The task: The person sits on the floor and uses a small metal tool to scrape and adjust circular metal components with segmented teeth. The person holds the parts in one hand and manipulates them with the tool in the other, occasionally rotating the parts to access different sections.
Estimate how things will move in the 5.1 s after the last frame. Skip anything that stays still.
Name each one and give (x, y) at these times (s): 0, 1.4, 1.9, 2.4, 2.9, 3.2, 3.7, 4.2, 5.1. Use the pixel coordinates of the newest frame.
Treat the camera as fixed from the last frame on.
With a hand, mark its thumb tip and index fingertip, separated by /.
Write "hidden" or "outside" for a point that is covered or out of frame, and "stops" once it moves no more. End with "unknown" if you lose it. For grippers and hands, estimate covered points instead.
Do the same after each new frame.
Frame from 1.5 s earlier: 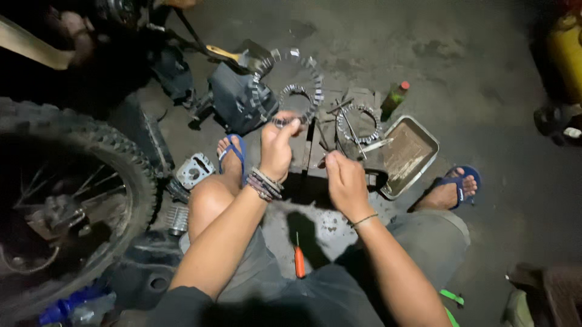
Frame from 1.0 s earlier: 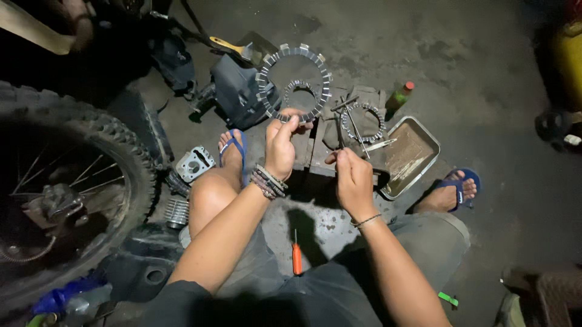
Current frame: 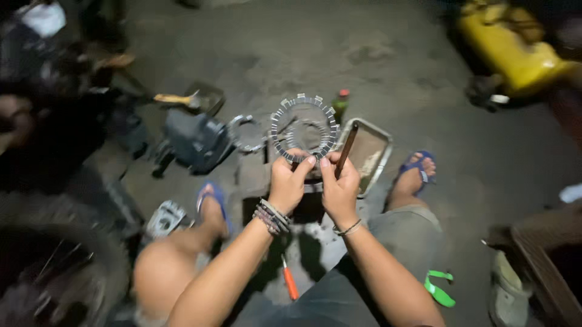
toothed clutch friction plate: (305, 130) (370, 126) (380, 93) (339, 81) (305, 97) (297, 98) (306, 105) (308, 106) (283, 80)
rusty hacksaw blade: (343, 159) (398, 155) (401, 144) (380, 136) (347, 141) (336, 144) (325, 153) (325, 153) (336, 154)
left hand: (313, 158)/(312, 157) (369, 157)/(368, 159) (378, 130)/(378, 131) (340, 119)/(347, 118) (322, 132)/(320, 128) (312, 136)/(310, 133) (317, 144)/(316, 142) (319, 147)/(318, 145) (300, 125)/(299, 125)
right hand: (325, 159)/(324, 160) (380, 157)/(378, 163) (395, 133)/(392, 139) (381, 136)/(361, 134) (352, 146)/(329, 137) (341, 150)/(323, 138) (333, 157)/(318, 155) (333, 159)/(318, 161) (342, 159)/(327, 140)

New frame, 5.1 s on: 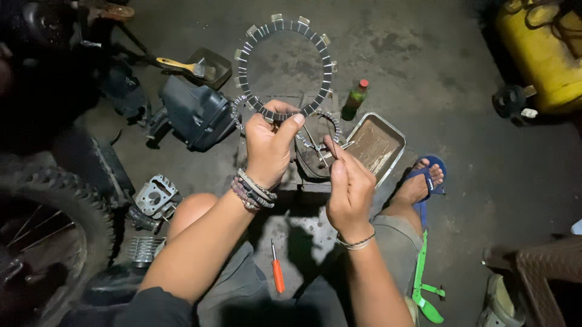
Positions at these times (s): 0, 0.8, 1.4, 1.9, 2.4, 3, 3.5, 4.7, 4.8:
toothed clutch friction plate: (285, 69) (304, 89) (315, 102) (303, 95) (290, 83) (293, 83) (335, 108) (328, 106) (329, 107)
rusty hacksaw blade: (335, 154) (322, 152) (326, 151) (320, 153) (314, 151) (344, 149) (364, 157) (354, 158) (354, 157)
left hand: (299, 120)/(298, 119) (312, 136)/(312, 132) (319, 146)/(320, 145) (314, 139)/(314, 138) (301, 130)/(300, 130) (284, 122)/(310, 122) (327, 152)/(334, 145) (321, 151)/(326, 147) (321, 155)/(326, 149)
right hand: (340, 161)/(327, 139) (329, 161)/(320, 146) (330, 158)/(321, 149) (327, 159)/(320, 148) (322, 158)/(312, 143) (345, 157)/(331, 136) (354, 149)/(344, 134) (344, 155)/(336, 141) (344, 153)/(336, 142)

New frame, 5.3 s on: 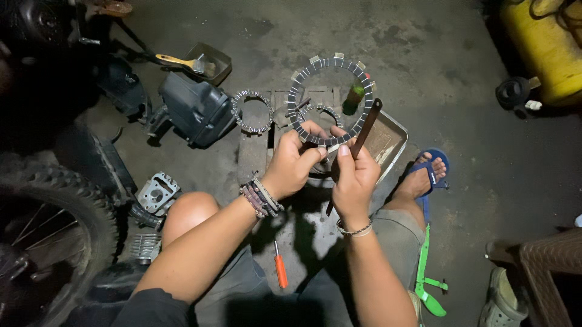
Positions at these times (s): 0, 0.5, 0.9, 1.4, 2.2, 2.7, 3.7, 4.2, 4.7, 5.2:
toothed clutch friction plate: (330, 101) (323, 101) (303, 89) (303, 90) (307, 95) (303, 95) (312, 104) (297, 92) (296, 93) (305, 100)
rusty hacksaw blade: (356, 152) (349, 151) (323, 146) (318, 142) (320, 143) (318, 144) (324, 146) (316, 146) (316, 145) (319, 141)
left hand: (323, 152)/(328, 145) (323, 143)/(326, 139) (310, 133)/(308, 133) (309, 134)/(306, 137) (311, 137)/(308, 138) (308, 137)/(306, 139) (316, 145)/(316, 146) (307, 137)/(305, 140) (306, 134)/(304, 137) (311, 143)/(310, 147)
right hand: (344, 147)/(335, 134) (340, 145)/(331, 128) (330, 149)/(309, 141) (328, 152)/(312, 147) (325, 154)/(312, 149) (324, 155)/(312, 149) (330, 156)/(318, 159) (323, 156)/(311, 150) (320, 155)/(312, 145) (325, 154)/(314, 155)

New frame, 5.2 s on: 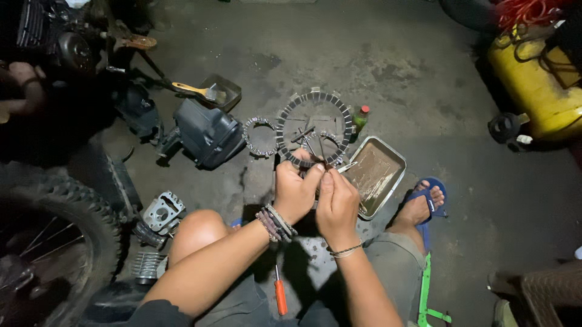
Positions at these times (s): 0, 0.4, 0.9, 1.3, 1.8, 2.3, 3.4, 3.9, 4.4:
toothed clutch friction plate: (314, 129) (313, 128) (310, 127) (314, 130) (306, 125) (294, 114) (309, 128) (268, 101) (299, 113)
rusty hacksaw blade: (326, 165) (326, 165) (323, 166) (325, 165) (321, 170) (332, 168) (327, 172) (316, 172) (319, 167)
left hand: (318, 167)/(317, 170) (317, 166)/(317, 169) (316, 164)/(314, 165) (317, 165)/(315, 169) (313, 160)/(311, 165) (298, 147)/(307, 150) (312, 163)/(316, 166) (280, 135)/(287, 138) (301, 149)/(308, 153)
right hand: (331, 177)/(320, 178) (330, 175)/(320, 181) (330, 178)/(320, 170) (330, 178)/(321, 183) (325, 176)/(314, 176) (337, 178)/(319, 162) (335, 177)/(322, 179) (323, 178)/(307, 172) (329, 175)/(318, 161)

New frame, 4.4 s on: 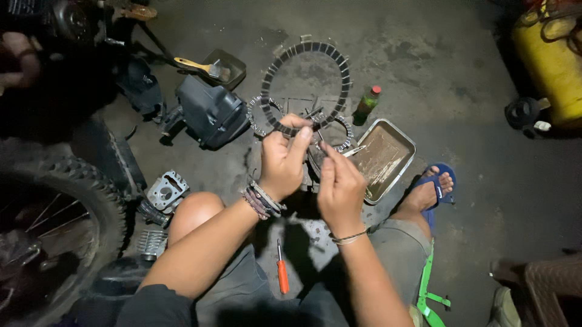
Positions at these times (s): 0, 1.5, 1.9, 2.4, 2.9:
toothed clutch friction plate: (305, 88) (296, 94) (292, 92) (270, 82) (286, 87)
left hand: (305, 128)/(313, 132) (314, 133)/(309, 134) (313, 131)/(308, 134) (293, 121)/(290, 123) (306, 127)/(304, 125)
right hand: (334, 156)/(323, 141) (330, 163)/(325, 148) (334, 161)/(320, 146) (327, 164)/(312, 151) (330, 165)/(319, 151)

